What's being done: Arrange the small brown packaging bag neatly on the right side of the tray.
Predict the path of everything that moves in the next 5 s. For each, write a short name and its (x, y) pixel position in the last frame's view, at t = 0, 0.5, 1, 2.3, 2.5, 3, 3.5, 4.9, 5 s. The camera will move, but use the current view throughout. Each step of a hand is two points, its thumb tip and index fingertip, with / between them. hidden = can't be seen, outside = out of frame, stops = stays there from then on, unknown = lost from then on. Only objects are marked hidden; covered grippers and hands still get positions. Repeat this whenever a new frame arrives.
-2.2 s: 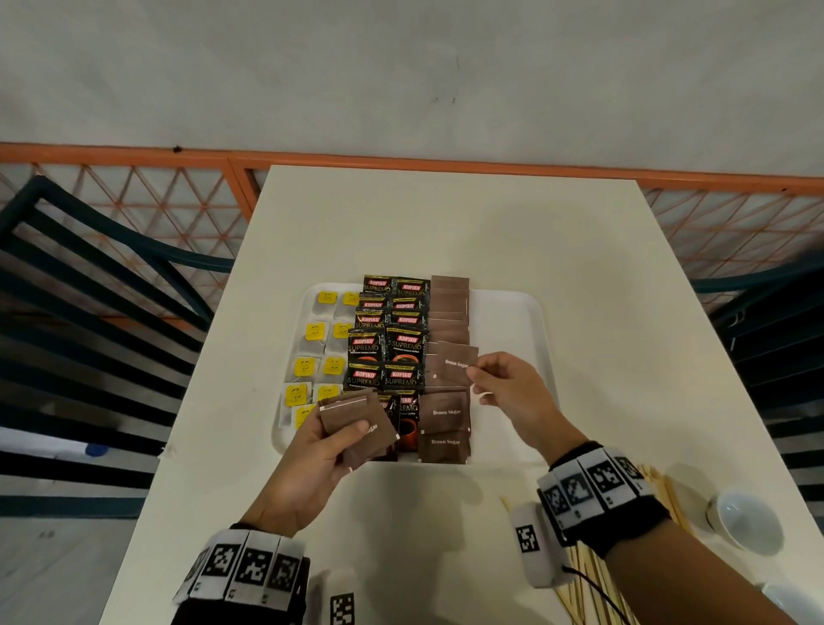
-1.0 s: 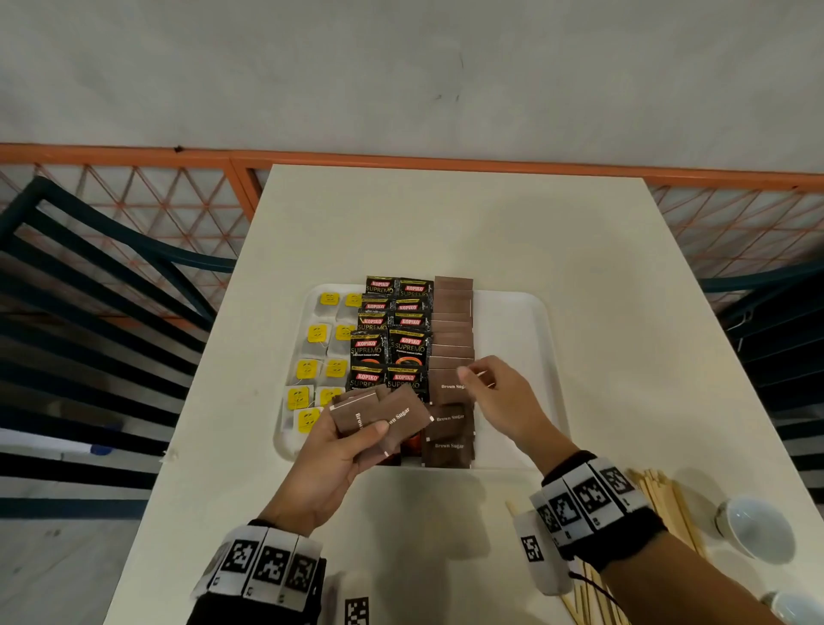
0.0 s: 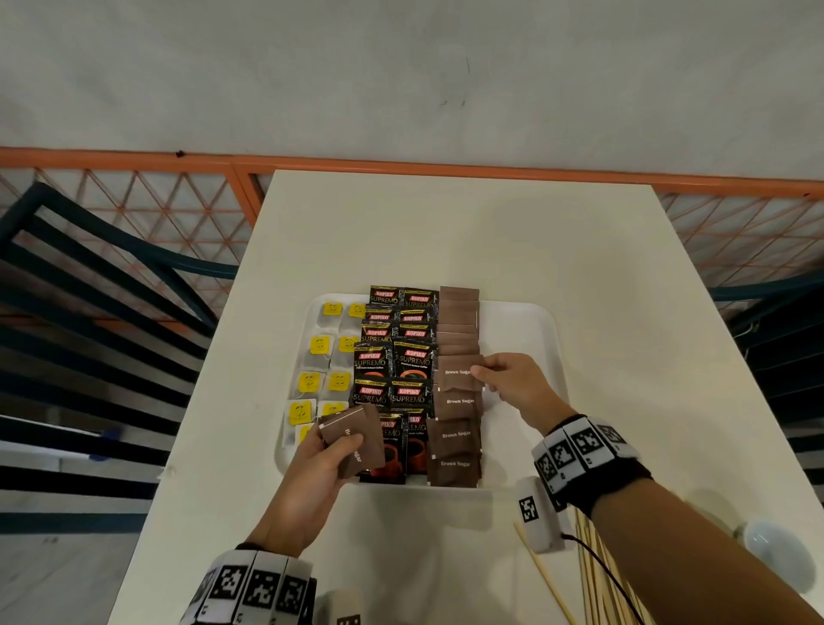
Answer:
stack of brown sugar packets: (353, 438) (371, 425) (355, 418) (373, 405) (366, 394) (369, 396) (367, 395) hidden hidden
brown sugar packet: hidden hidden (416, 417) (457, 347) stops
brown sugar packet: hidden hidden hidden hidden (398, 386) (456, 324) stops
left hand: (359, 436)/(362, 408) (387, 424)/(377, 397) (376, 406)/(373, 385) (386, 405)/(378, 381) (394, 392)/(382, 372) (369, 394)/(375, 372) (368, 392)/(370, 370) (444, 306)/(444, 304) (446, 306)/(443, 304)
right hand: (472, 368)/(472, 367) (423, 397)/(426, 397) (431, 395)/(421, 391) (465, 331)/(475, 329) (406, 375)/(406, 376) (464, 333)/(450, 318) (468, 320)/(471, 313) (472, 287)/(472, 279) (471, 288)/(470, 281)

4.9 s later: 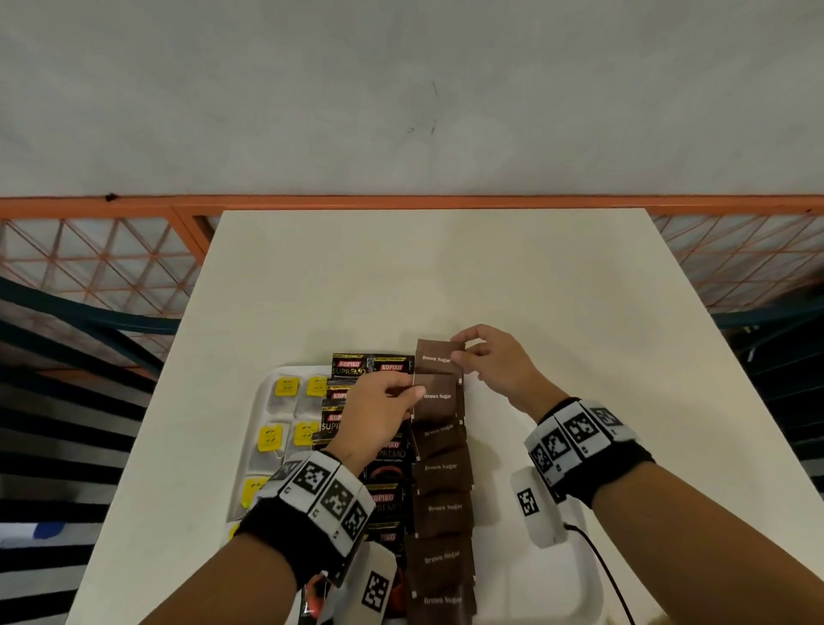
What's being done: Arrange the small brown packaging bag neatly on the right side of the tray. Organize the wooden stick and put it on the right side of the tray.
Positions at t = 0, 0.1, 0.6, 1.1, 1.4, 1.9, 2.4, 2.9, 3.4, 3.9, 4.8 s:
bundle of wooden sticks: outside outside outside outside outside outside outside (595, 589) (604, 595) (609, 600) (659, 555)
left hand: (421, 383)/(420, 377) (422, 382)/(420, 376) (418, 376)/(407, 365) outside outside outside outside outside outside outside outside
right hand: (454, 353)/(453, 343) (452, 353)/(451, 344) (456, 350)/(457, 339) (568, 564)/(560, 554) outside outside outside outside outside outside outside

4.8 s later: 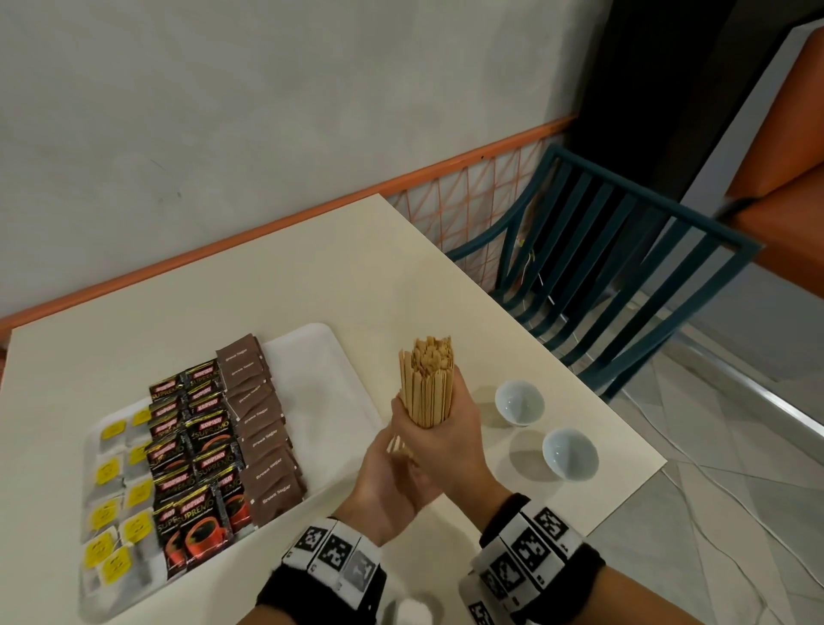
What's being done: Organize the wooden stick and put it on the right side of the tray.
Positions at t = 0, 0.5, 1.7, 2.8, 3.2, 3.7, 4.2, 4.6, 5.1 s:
bundle of wooden sticks: (426, 393) (428, 398) hidden (378, 392) (270, 428) (288, 527) (332, 498) (343, 435) (333, 403)
left hand: (403, 422)/(439, 428) (391, 387)/(418, 390) (460, 392)/(459, 367) (305, 410)/(351, 422) (216, 466)/(250, 430) (248, 468)/(172, 424) (287, 425)/(283, 405) (303, 413)/(328, 423) (302, 388)/(316, 386)
right hand: (394, 403)/(414, 385) (395, 411)/(407, 383) (409, 410)/(403, 409) (336, 411)/(340, 398) (174, 502)/(154, 485) (218, 591)/(201, 572) (268, 540)/(272, 524) (299, 451)/(297, 442) (312, 406)/(304, 404)

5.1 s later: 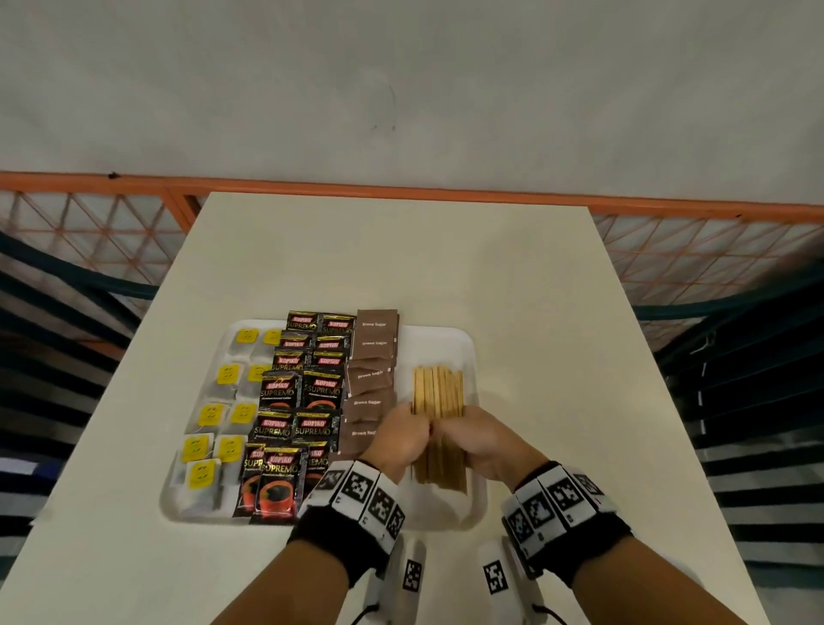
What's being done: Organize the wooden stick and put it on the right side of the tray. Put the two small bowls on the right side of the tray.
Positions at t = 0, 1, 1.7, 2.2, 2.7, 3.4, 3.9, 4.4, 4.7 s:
bundle of wooden sticks: (439, 424) (435, 421) (401, 287) stops
white tray with packets: (332, 420) (332, 420) (345, 424) (342, 415) (336, 346) (327, 289) (320, 285) stops
left hand: (426, 409)/(439, 411) (418, 438)/(428, 418) (168, 519)/(168, 499) (172, 501)/(172, 490) (186, 420)/(196, 403) (196, 358)/(194, 341) (213, 362)/(203, 338) (358, 458)/(375, 442) (521, 532)/(545, 507)
right hand: (427, 434)/(418, 422) (479, 429)/(470, 406) (487, 520)/(485, 510) (477, 510)/(478, 494) (456, 418)/(451, 408) (426, 353)/(424, 352) (420, 357)/(428, 342) (508, 547)/(494, 526) outside

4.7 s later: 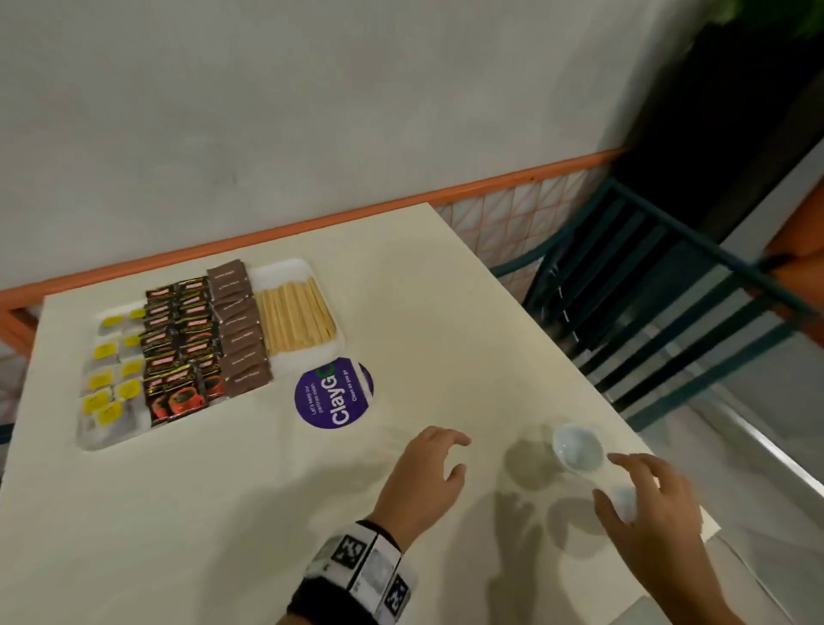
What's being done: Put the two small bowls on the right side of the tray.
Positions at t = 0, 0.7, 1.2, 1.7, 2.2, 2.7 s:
small pale blue bowl: (577, 448) (558, 440) (405, 349) (365, 305) (361, 300) (358, 296)
small pale blue bowl: (626, 506) (642, 476) (457, 290) (357, 265) (340, 268) (339, 266)
left hand: (464, 456)/(474, 430) (582, 451)/(563, 401) (426, 354)/(399, 316) (379, 309)/(352, 280) (375, 304)/(348, 277) (375, 304)/(345, 276)
right hand: (591, 521)/(607, 476) (612, 502)/(603, 440) (453, 318)/(449, 276) (354, 284)/(353, 255) (337, 283)/(335, 250) (340, 272)/(343, 238)

